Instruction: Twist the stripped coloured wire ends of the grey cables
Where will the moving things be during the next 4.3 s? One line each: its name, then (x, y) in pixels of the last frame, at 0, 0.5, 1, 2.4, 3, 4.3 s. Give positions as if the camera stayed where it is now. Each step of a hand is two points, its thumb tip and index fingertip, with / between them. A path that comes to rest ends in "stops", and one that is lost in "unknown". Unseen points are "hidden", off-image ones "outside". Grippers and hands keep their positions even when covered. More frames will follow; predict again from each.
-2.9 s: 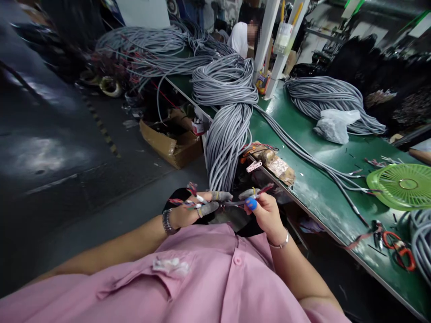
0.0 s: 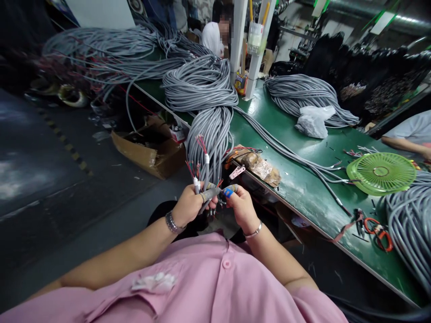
bunch of grey cables with stripped coloured wire ends: (205, 185) (204, 180) (204, 181) (203, 180) (203, 181) (210, 177)
right hand: (225, 191)/(227, 194) (227, 185)/(226, 187) (225, 186)/(226, 188) (229, 182)/(226, 185) (226, 186)/(227, 188) (247, 168)/(233, 173)

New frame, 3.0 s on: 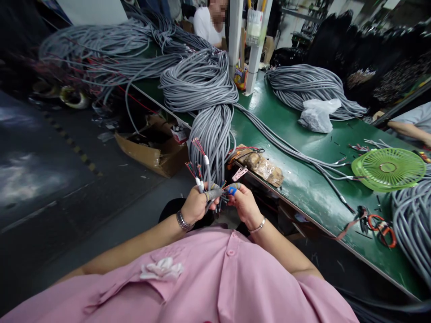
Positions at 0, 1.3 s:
right hand: (229, 189)/(230, 191) (249, 170)/(236, 175)

